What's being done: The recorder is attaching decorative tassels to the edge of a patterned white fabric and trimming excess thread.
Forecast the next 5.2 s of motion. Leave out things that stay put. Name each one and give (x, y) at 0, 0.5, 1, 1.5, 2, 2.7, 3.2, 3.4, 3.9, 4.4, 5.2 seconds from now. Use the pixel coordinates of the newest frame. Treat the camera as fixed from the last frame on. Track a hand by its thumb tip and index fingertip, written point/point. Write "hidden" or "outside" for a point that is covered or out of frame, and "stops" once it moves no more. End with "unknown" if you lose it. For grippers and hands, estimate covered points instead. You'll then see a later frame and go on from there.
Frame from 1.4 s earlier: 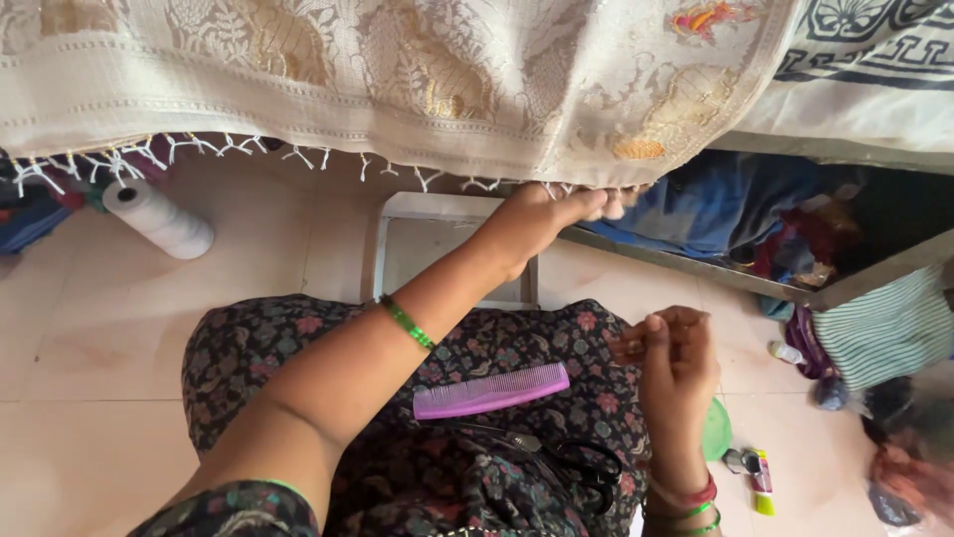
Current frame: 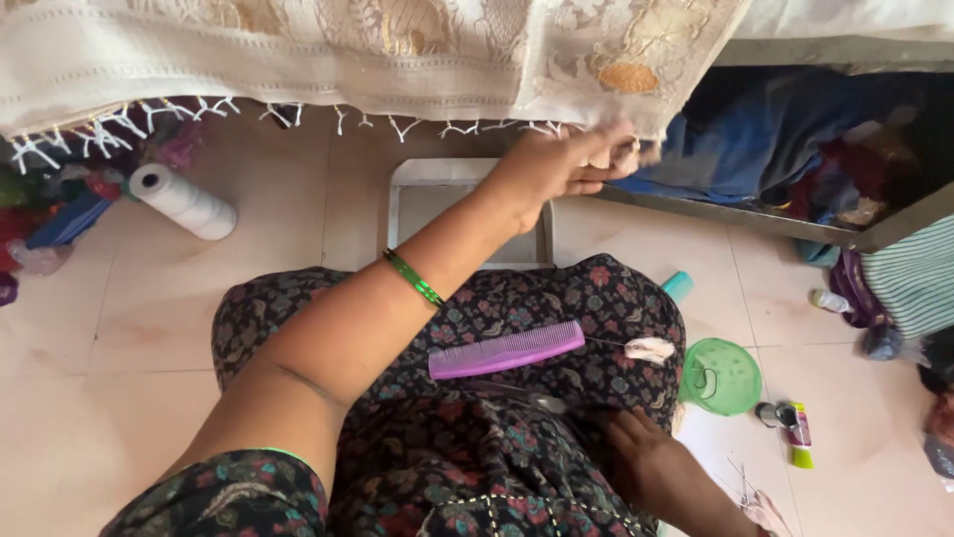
black-handled metal scissors: (563, 409) (692, 328) (706, 277) (706, 273) (694, 285) (561, 424) (554, 418) (553, 407) stops
patterned white fabric with tassels: (380, 60) (373, 70) (368, 64) (364, 59) (366, 55) (400, 30) (408, 48) (402, 49) (387, 49) (377, 41) (350, 10)
left hand: (620, 135)/(621, 152) (596, 160)/(594, 160) (602, 181)/(595, 177) (600, 171)/(593, 174) (600, 160)/(593, 156) (603, 114)/(648, 150) (643, 145)/(663, 170) (660, 162)/(667, 173) (631, 199)/(630, 201) (612, 145)/(612, 119) (532, 299)/(526, 297)
right hand: (613, 460)/(605, 425) (696, 398)/(714, 376) (708, 346)/(737, 326) (708, 341)/(742, 328) (690, 346)/(727, 328) (618, 458)/(592, 426) (622, 457)/(599, 427) (619, 457)/(597, 426) (612, 372)/(611, 348) (592, 351)/(587, 330) (602, 246)/(593, 243)

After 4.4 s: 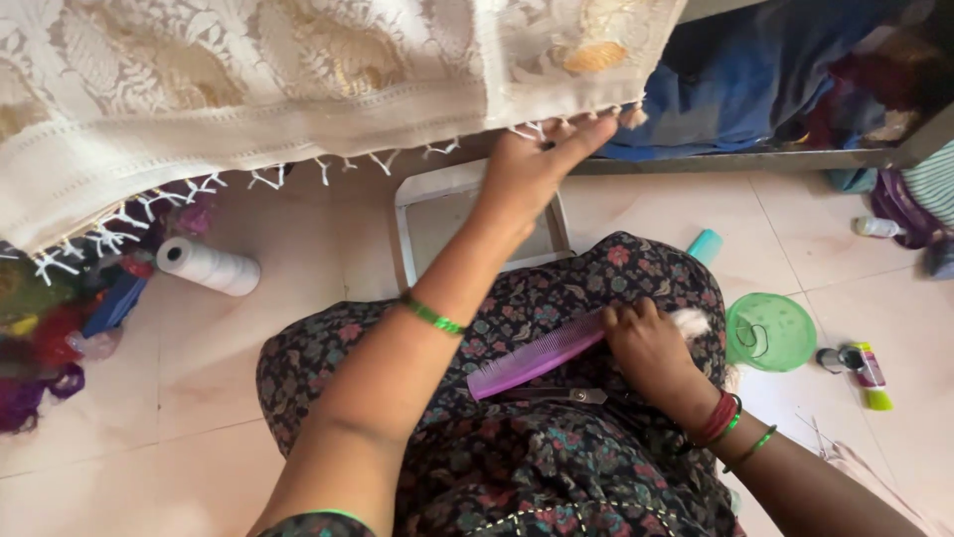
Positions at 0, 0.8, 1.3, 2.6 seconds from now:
patterned white fabric with tassels: (343, 82) (310, 59) (310, 59) (313, 74)
left hand: (601, 134)/(596, 106) (549, 301)/(543, 299) (541, 291)/(551, 287) (512, 198)/(517, 192)
right hand: (623, 339)/(614, 318) (607, 242)/(597, 241) (582, 238)/(578, 235) (565, 176)/(535, 159)

